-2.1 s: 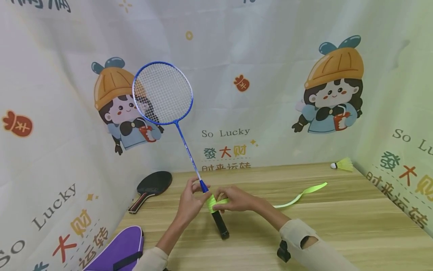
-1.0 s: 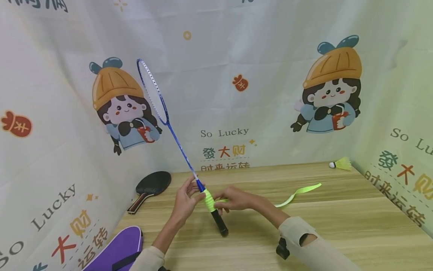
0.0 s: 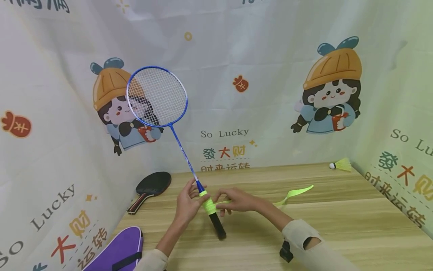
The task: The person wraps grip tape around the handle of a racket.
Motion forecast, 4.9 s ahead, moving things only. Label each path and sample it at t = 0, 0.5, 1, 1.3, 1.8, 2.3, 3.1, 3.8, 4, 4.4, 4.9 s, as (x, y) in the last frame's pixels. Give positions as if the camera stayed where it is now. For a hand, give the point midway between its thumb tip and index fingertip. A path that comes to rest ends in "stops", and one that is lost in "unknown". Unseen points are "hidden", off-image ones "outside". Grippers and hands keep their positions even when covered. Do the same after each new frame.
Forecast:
blue badminton racket: (178, 142) (183, 139) (182, 139) (182, 139) (178, 141) (183, 139) (189, 136) (188, 136) (189, 136) (182, 138) (182, 139)

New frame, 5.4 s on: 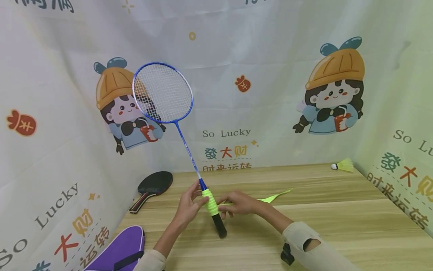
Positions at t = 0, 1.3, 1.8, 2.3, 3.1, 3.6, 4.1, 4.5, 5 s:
blue badminton racket: (183, 140) (185, 138) (190, 133) (186, 135) (186, 137) (194, 136) (190, 137) (190, 137) (181, 135)

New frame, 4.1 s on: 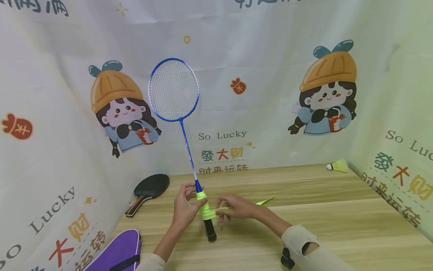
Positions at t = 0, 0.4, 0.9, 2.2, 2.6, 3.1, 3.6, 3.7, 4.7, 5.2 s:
blue badminton racket: (186, 139) (186, 139) (177, 137) (187, 134) (184, 136) (172, 138) (175, 138) (175, 139) (171, 140) (172, 141)

